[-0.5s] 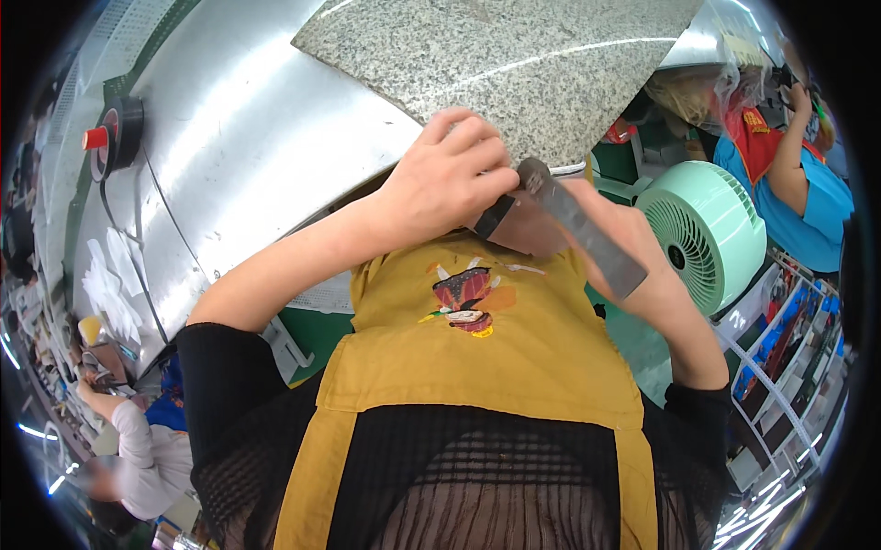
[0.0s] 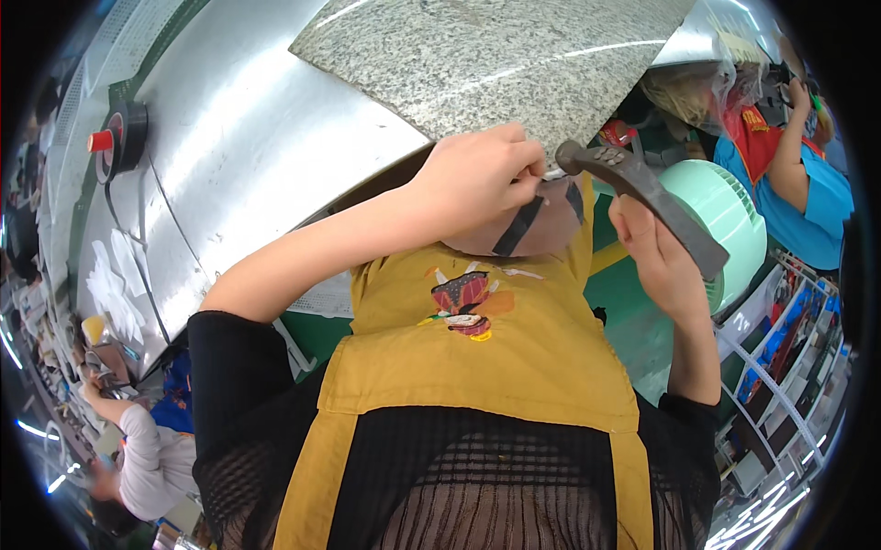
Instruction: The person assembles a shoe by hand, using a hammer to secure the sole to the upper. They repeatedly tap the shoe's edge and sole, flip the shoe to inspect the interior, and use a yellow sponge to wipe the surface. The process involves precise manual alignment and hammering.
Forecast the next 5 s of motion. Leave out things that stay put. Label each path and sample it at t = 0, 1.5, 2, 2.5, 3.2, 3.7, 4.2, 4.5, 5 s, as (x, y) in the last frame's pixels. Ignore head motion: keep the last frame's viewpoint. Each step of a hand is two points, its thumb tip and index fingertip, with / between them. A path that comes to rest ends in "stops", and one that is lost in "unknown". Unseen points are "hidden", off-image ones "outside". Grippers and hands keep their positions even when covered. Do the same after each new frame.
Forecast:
dark metal cobbler's hammer: (643, 195) (590, 222) (607, 192) (618, 191) (623, 185) (621, 206) (626, 203) (607, 203) (624, 203)
left hand: (527, 183)/(523, 175) (495, 188)/(514, 175) (487, 196)/(511, 182) (482, 197)/(500, 184) (502, 195)/(498, 182) (517, 180)/(518, 172) (512, 194)/(513, 189) (498, 187)/(509, 177) (496, 195)/(506, 188)
right hand: (622, 201)/(607, 201) (581, 214)/(568, 193) (584, 207)/(572, 186) (584, 201)/(571, 185) (603, 198)/(579, 189) (598, 207)/(592, 191) (600, 205)/(587, 186) (590, 203)/(575, 188) (585, 219)/(569, 184)

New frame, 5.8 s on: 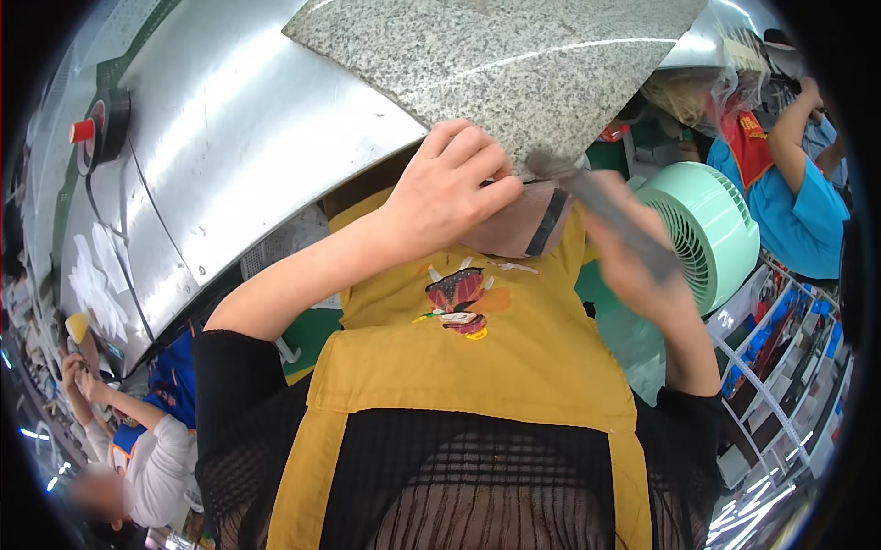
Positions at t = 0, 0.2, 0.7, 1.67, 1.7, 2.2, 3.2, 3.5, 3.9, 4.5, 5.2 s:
dark metal cobbler's hammer: (606, 210) (618, 188) (638, 206) (609, 217) (619, 214) (599, 230) (628, 196) (622, 217) (620, 204) (598, 231) (609, 237)
left hand: (489, 191)/(506, 184) (500, 183)/(506, 177) (510, 182)/(511, 180) (494, 193)/(514, 189) (494, 193)/(514, 189) (497, 192)/(500, 179) (503, 189)/(509, 182) (516, 185)/(521, 177) (502, 196)/(514, 189) (488, 199)/(513, 190) (487, 191)/(501, 190)
right hand: (584, 224)/(570, 182) (593, 215)/(580, 179) (613, 209)/(603, 197) (590, 221)/(574, 189) (592, 222)/(577, 187) (581, 227)/(568, 195) (600, 213)/(589, 202) (604, 212)/(598, 207) (602, 207)/(588, 191) (583, 230)/(573, 196) (578, 236)/(563, 194)

